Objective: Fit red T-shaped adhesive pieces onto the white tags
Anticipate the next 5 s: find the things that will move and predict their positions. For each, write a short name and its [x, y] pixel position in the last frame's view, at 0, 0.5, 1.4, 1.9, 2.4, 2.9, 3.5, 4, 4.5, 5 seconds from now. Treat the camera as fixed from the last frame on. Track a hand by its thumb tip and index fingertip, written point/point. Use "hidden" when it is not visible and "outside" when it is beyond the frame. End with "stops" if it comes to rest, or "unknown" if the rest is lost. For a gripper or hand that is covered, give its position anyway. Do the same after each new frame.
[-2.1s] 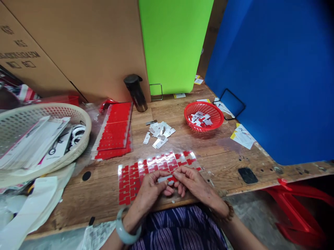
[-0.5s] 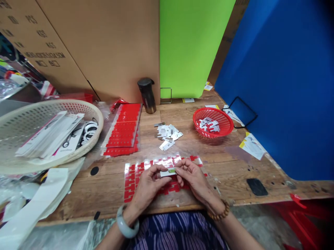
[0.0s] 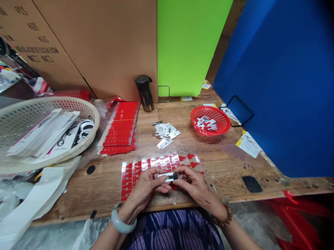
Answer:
white tag: [168, 177] [162, 167] [164, 150] [164, 150] [164, 150] [167, 167] [167, 174] stops
red T-shaped adhesive piece: hidden hidden hidden hidden [174, 161] [173, 169] [172, 174] stops
left hand: [170, 177]/[166, 174] [164, 167]/[160, 166] [165, 151]/[162, 149] [165, 151]/[163, 149] [165, 152]/[163, 149] [166, 168]/[165, 163] [168, 175]/[167, 169] [170, 172]/[167, 168] stops
right hand: [174, 180]/[173, 174] [184, 161]/[180, 156] [178, 154]/[175, 157] [179, 154]/[177, 159] [179, 158]/[180, 164] [177, 167]/[181, 169] [177, 172]/[178, 175] stops

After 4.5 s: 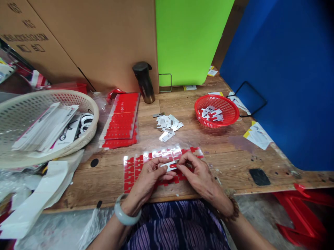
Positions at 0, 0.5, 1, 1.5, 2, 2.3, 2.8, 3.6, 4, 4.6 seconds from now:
white tag: hidden hidden hidden hidden hidden hidden hidden hidden [169, 130] [169, 163]
left hand: [172, 166]/[170, 162] [172, 165]/[169, 162] [174, 166]/[168, 162] [172, 168]/[166, 163] [173, 169]/[167, 163] [173, 169]/[166, 163] [172, 169]/[166, 164] [171, 173]/[177, 167] [172, 174]/[179, 170] [175, 162]/[173, 158]
right hand: [180, 164]/[181, 167] [180, 165]/[181, 168] [179, 166]/[180, 168] [180, 166]/[180, 168] [180, 163]/[178, 165] [178, 164]/[177, 166] [176, 162]/[176, 165] [181, 130]/[181, 130] [171, 133]/[171, 130] [177, 161]/[181, 161]

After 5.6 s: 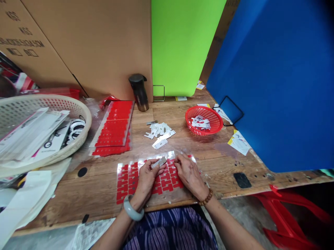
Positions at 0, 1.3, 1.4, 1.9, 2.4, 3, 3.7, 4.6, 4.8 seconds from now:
white tag: [159, 163] [160, 168] [161, 170] [163, 176] stops
red T-shaped adhesive piece: hidden [174, 169] [172, 171] [168, 176] stops
left hand: [162, 163]/[159, 160] [162, 171]/[161, 164] [164, 175]/[163, 166] [167, 181]/[166, 172] [168, 181]/[167, 170] [168, 179]/[167, 170] [170, 175]/[166, 171] stops
right hand: [179, 163]/[176, 165] [179, 169]/[183, 171] [178, 170]/[180, 172] [175, 175]/[174, 178] [176, 175]/[175, 178] [175, 174]/[174, 177] stops

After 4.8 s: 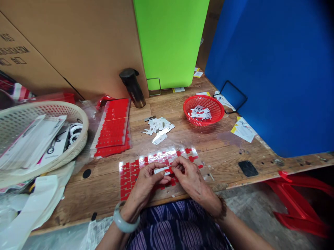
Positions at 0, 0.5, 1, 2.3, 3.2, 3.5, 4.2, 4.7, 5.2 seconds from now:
white tag: hidden hidden hidden [148, 126] [158, 160] [164, 161] stops
left hand: [169, 171]/[165, 166] [168, 172]/[164, 167] [169, 172]/[165, 166] [149, 134]/[150, 132] [162, 161]/[157, 157] [169, 161]/[165, 157] stops
right hand: [175, 168]/[174, 170] [174, 168]/[173, 170] [177, 160]/[175, 165] [193, 141]/[192, 138] [183, 169]/[178, 167] [183, 167]/[181, 170] [182, 169]/[182, 174] [183, 173]/[184, 177] [182, 169]/[179, 158]

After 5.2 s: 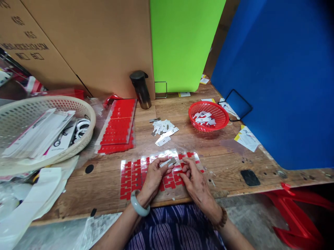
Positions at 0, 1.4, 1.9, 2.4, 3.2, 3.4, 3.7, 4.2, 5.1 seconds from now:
white tag: [168, 163] [168, 163] [167, 162] [166, 169] [167, 173] [168, 173] [167, 173] [167, 169] [165, 172]
red T-shaped adhesive piece: hidden hidden [177, 177] [177, 172] [173, 173] [173, 174] [173, 173] [172, 170] [172, 173]
left hand: [172, 163]/[169, 159] [171, 164]/[169, 159] [171, 163]/[168, 159] [170, 173]/[167, 164] [174, 178]/[171, 168] [175, 179]/[171, 169] [174, 173]/[171, 169] [172, 170]/[170, 166] [174, 174]/[170, 169]
right hand: [184, 173]/[181, 161] [184, 173]/[180, 174] [182, 178]/[183, 183] [182, 171]/[184, 174] [179, 172]/[180, 176] [179, 173]/[179, 175] [179, 172]/[179, 175] [179, 172]/[177, 177] [178, 172]/[176, 174]

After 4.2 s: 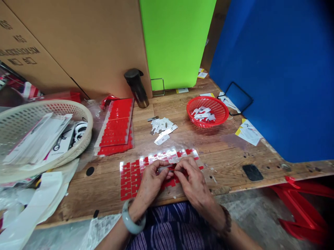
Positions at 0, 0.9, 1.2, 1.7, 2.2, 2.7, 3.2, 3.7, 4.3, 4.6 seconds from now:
white tag: [166, 168] [164, 172] [164, 173] [163, 177] [161, 177] [164, 181] [162, 180] [163, 181] [180, 150] hidden
red T-shaped adhesive piece: [172, 169] [172, 172] [172, 173] [171, 177] [170, 176] [171, 181] [171, 179] [170, 181] [184, 154] hidden
left hand: [172, 168]/[170, 165] [174, 173]/[169, 168] [173, 175]/[168, 169] [172, 179]/[168, 172] [170, 179]/[166, 172] [173, 184]/[169, 177] [170, 181]/[167, 176] [171, 181]/[169, 177] [169, 155]/[170, 154] [161, 143]/[160, 140]
right hand: [178, 171]/[177, 175] [178, 170]/[176, 172] [178, 171]/[176, 174] [177, 177]/[174, 175] [175, 182]/[175, 164] [172, 177]/[174, 181] [170, 184]/[170, 178] [172, 178]/[173, 180] [188, 153]/[190, 154] [202, 126]/[203, 124]

